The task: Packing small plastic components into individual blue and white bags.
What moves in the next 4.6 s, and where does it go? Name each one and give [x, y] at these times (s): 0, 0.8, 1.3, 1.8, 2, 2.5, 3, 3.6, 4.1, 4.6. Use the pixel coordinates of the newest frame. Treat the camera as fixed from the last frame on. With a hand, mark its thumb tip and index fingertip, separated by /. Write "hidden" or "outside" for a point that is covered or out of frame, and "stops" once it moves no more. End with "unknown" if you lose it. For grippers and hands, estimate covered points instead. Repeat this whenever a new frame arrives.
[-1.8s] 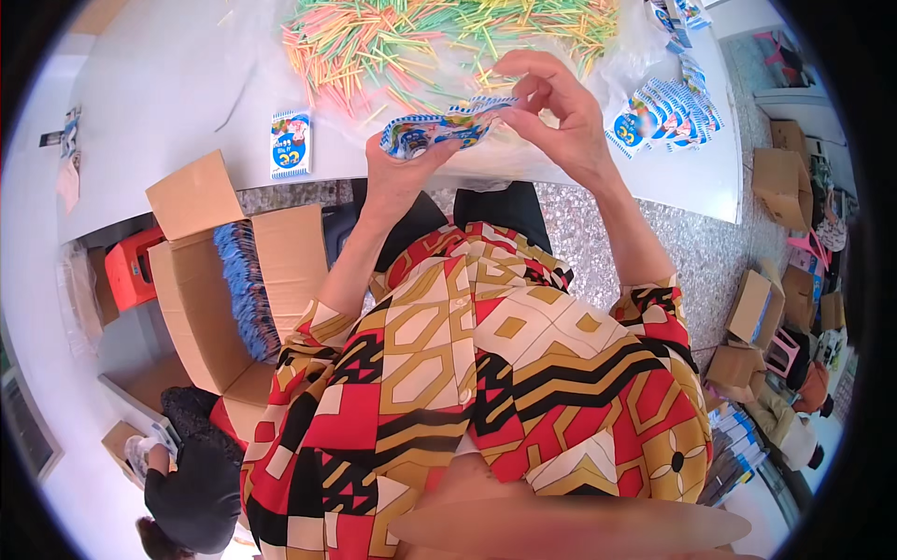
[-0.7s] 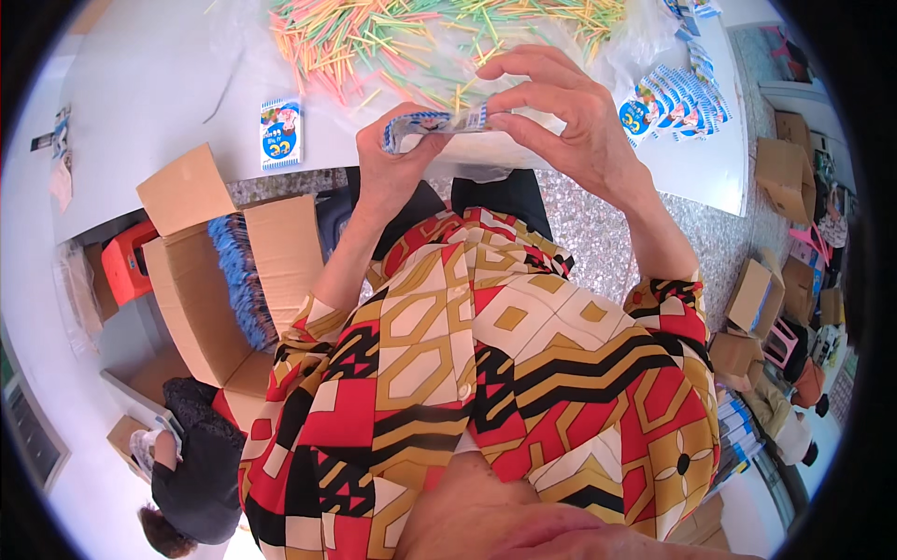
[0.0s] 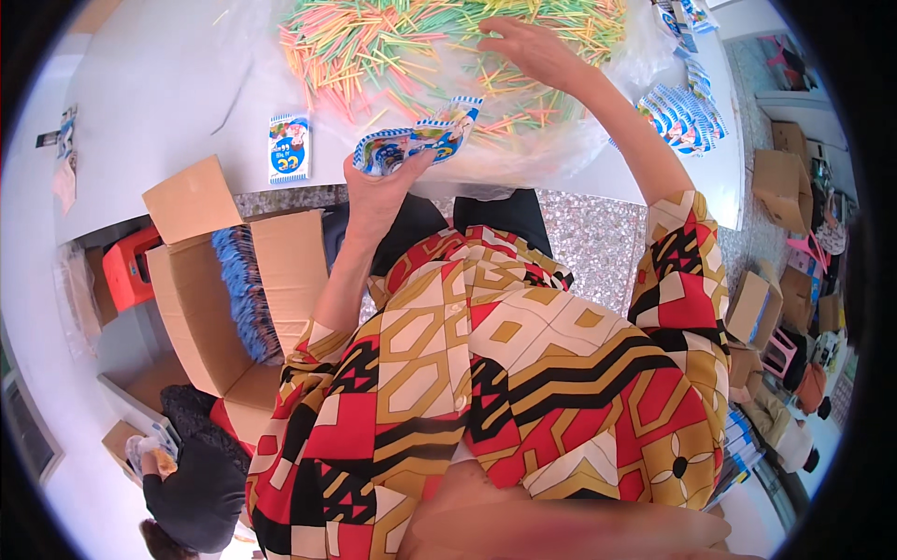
stack of empty blue and white bags: [388, 150] [414, 135] [420, 138] [413, 137] [420, 136] [458, 149] [463, 143] [469, 133] [426, 132] [424, 129]
blue and white bag: [451, 126] [473, 116] [477, 131] [483, 126] [499, 122] [648, 140] [632, 136] stops
few green plastic sticks: hidden [532, 29] [500, 88] hidden hidden hidden hidden hidden hidden hidden
left hand: [428, 154]/[413, 138] [448, 142]/[438, 128] [458, 145]/[451, 126] [462, 145]/[447, 119] [469, 148]/[450, 120] [484, 150]/[487, 143] [488, 144]/[489, 136] [498, 147]/[494, 129] [467, 142]/[461, 119] [461, 146]/[457, 124]
right hand: [511, 47]/[484, 39] [565, 50]/[559, 46] [505, 106]/[492, 92] [510, 118]/[487, 73] [510, 129]/[498, 101] [667, 151]/[654, 143] [646, 138]/[642, 141] [524, 142]/[520, 126] [492, 124]/[491, 118] [486, 120]/[485, 110]

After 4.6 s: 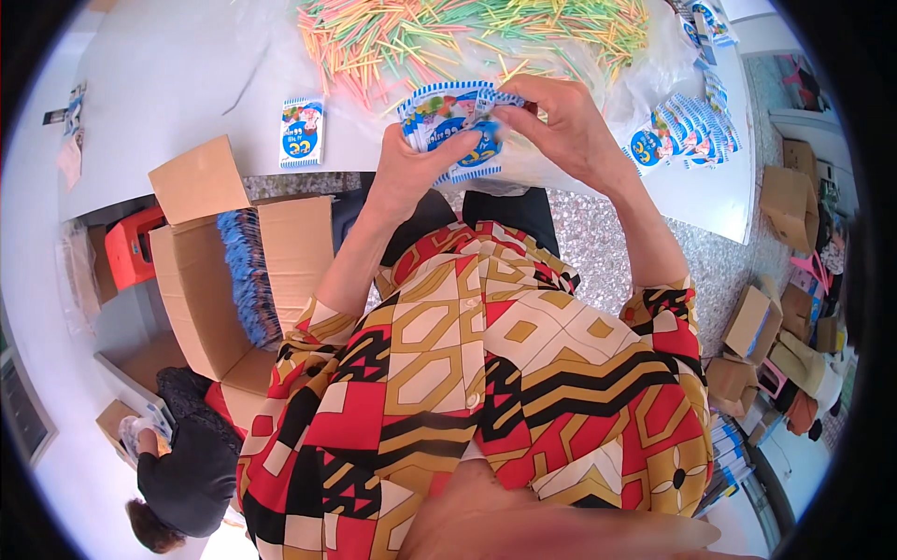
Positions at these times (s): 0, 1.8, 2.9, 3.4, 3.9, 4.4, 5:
stack of empty blue and white bags: [437, 119] [405, 129] [372, 122] [370, 118] [390, 109] [416, 106] [426, 109]
blue and white bag: [485, 133] [446, 124] [415, 113] [418, 112] [445, 104] [468, 107] [469, 111]
bunch of green plastic sticks: hidden hidden hidden outside [513, 33] [518, 56] [490, 75]
left hand: [474, 138]/[470, 116] [445, 140]/[435, 120] [419, 128]/[406, 102] [420, 125]/[407, 101] [441, 119]/[427, 96] [464, 121]/[451, 100] [473, 122]/[463, 101]
right hand: [501, 114]/[500, 104] [477, 92]/[470, 84] [471, 26]/[456, 9] [485, 0]/outside [497, 45]/[493, 38] [496, 80]/[485, 64] [490, 86]/[470, 68]

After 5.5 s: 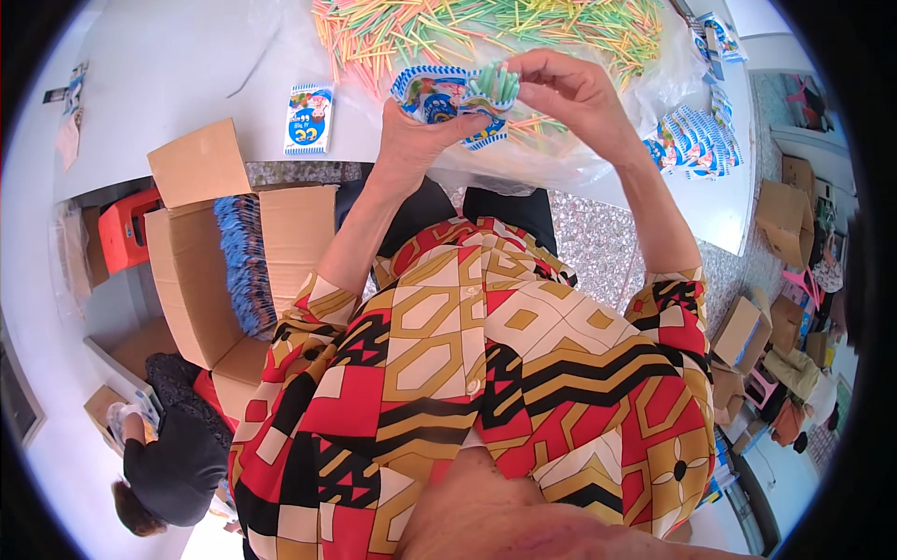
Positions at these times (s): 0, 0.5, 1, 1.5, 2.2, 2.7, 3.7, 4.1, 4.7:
stack of empty blue and white bags: [432, 98] [428, 98] [467, 111] [474, 112] [429, 116] [428, 129] [366, 137] [378, 137] [382, 130]
blue and white bag: [488, 108] [592, 104] [650, 152] [645, 159] stops
blue and white bag: hidden hidden hidden hidden [478, 124] [470, 134] [409, 124] [427, 126] [433, 122]
left hand: [483, 120]/[468, 84] [467, 110]/[457, 91] [492, 114]/[491, 99] [502, 124]/[497, 103] [475, 135]/[464, 112] [468, 146]/[458, 126] [413, 145]/[391, 112] [428, 146]/[409, 117] [434, 144]/[419, 111]
right hand: [519, 89]/[501, 73] [619, 109]/[616, 93] [663, 163]/[666, 160] [544, 122]/[546, 100] [499, 117]/[495, 94] [493, 146]/[490, 134] [562, 37]/[544, 21] [560, 34]/[544, 22] [576, 23]/[577, 19]

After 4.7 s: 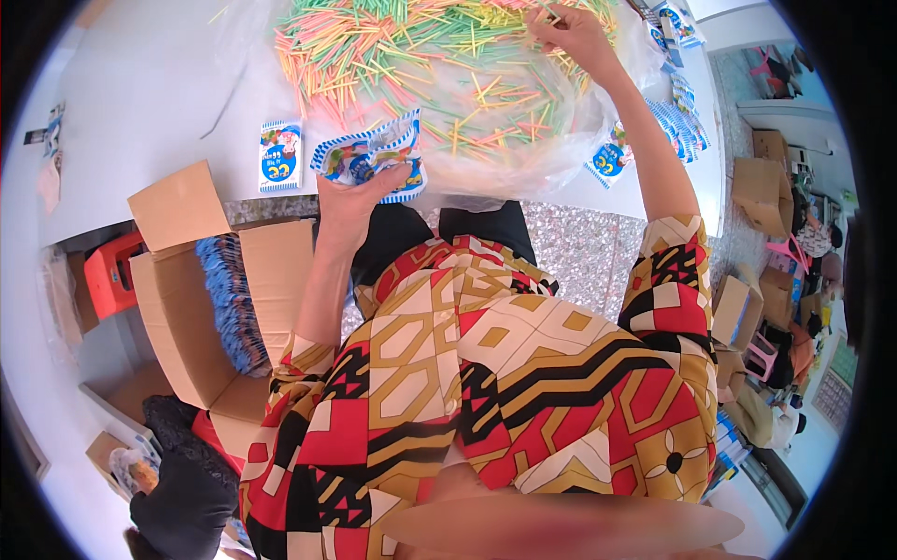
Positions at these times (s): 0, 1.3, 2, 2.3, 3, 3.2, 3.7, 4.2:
stack of empty blue and white bags: [352, 161] [401, 141] [398, 132] [206, 90] [370, 117] [387, 122] [404, 117] [398, 118]
blue and white bag: [401, 148] [447, 137] [436, 125] [235, 76] [418, 106] [438, 111] [453, 112] [447, 112]
bunch of yellow, pink and green sticks: [551, 18] [506, 63] [495, 53] [520, 63] [506, 78] [526, 46] [516, 104] [510, 81]
left hand: [404, 170]/[386, 139] [442, 154]/[428, 124] [425, 138]/[413, 103] [229, 77]/[214, 67] [419, 120]/[404, 91] [437, 126]/[426, 98] [451, 129]/[439, 101] [446, 127]/[436, 109]
right hand: [533, 32]/[534, 28] [512, 53]/[495, 53] [494, 53]/[485, 49] [514, 60]/[504, 58] [494, 83]/[495, 77] [519, 56]/[512, 47] [497, 103]/[492, 93] [500, 96]/[493, 80]

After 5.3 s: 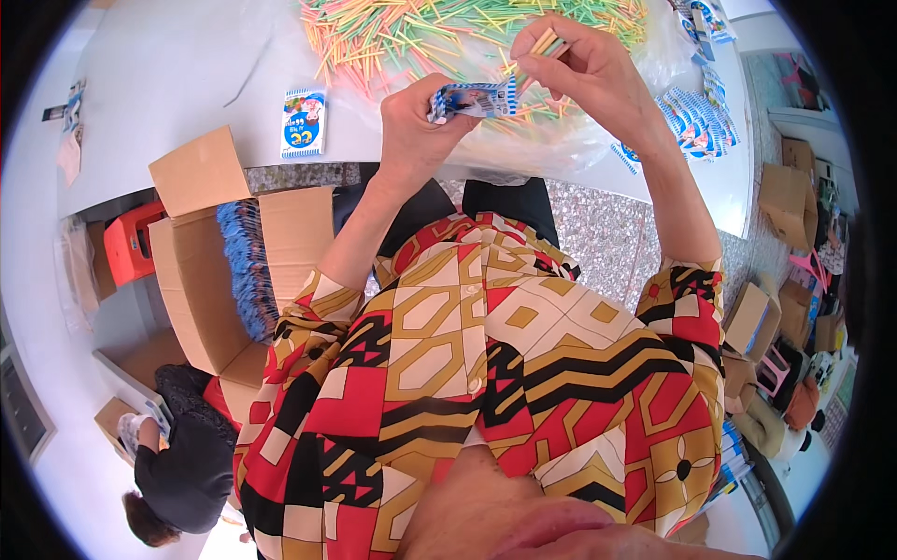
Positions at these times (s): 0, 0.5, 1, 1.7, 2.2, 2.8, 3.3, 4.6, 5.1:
stack of empty blue and white bags: [457, 101] [451, 104] [408, 79] [372, 89] [421, 95] [430, 98] [433, 93] [456, 113] [492, 108]
blue and white bag: [500, 98] [501, 99] [463, 83] [424, 86] [470, 90] [480, 100] [483, 97] [536, 153] [609, 160]
few yellow plastic sticks: hidden hidden hidden hidden [600, 14] [498, 57] [482, 60] hidden hidden
left hand: [473, 115]/[464, 101] [462, 110]/[458, 97] [465, 95]/[445, 58] [428, 100]/[405, 63] [459, 107]/[448, 78] [479, 114]/[468, 85] [482, 112]/[468, 74] [493, 137]/[484, 100] [513, 113]/[517, 96]
right hand: [542, 75]/[537, 70] [524, 54]/[520, 49] [484, 39]/[464, 2] [492, 102]/[487, 95] [576, 24]/[577, 10] [496, 62]/[494, 53] [494, 56]/[466, 29] [527, 149]/[533, 130] [610, 146]/[608, 134]

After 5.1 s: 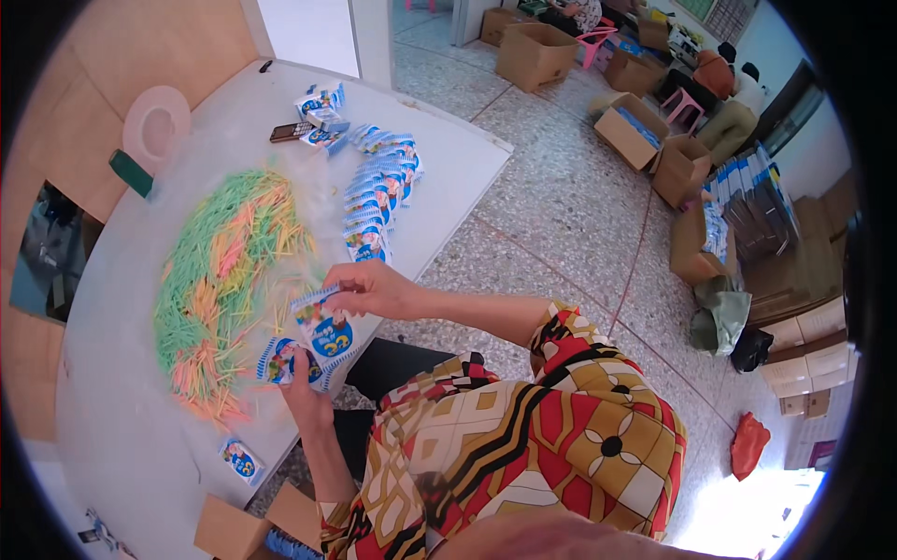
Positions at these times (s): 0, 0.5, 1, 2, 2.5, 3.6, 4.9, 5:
stack of empty blue and white bags: [285, 363] [288, 367] [305, 371] [347, 335] [346, 335] [303, 351] [289, 382] [288, 383]
blue and white bag: [325, 325] [369, 257] [375, 279] [363, 273] [373, 237] stops
blue and white bag: hidden hidden hidden hidden hidden [336, 350] [318, 358] [316, 358]
left hand: [293, 352]/[288, 339] [290, 355]/[292, 350] [313, 354]/[310, 347] [354, 326]/[352, 321] [353, 326]/[352, 319] [320, 343]/[309, 331] [308, 366]/[297, 356] [310, 367]/[299, 357]
right hand: [329, 308]/[324, 301] [387, 277]/[386, 270] [386, 276]/[389, 275] [368, 285]/[377, 273] [384, 251]/[389, 236] [329, 327]/[334, 315] [304, 349]/[306, 344] [305, 348]/[309, 344]

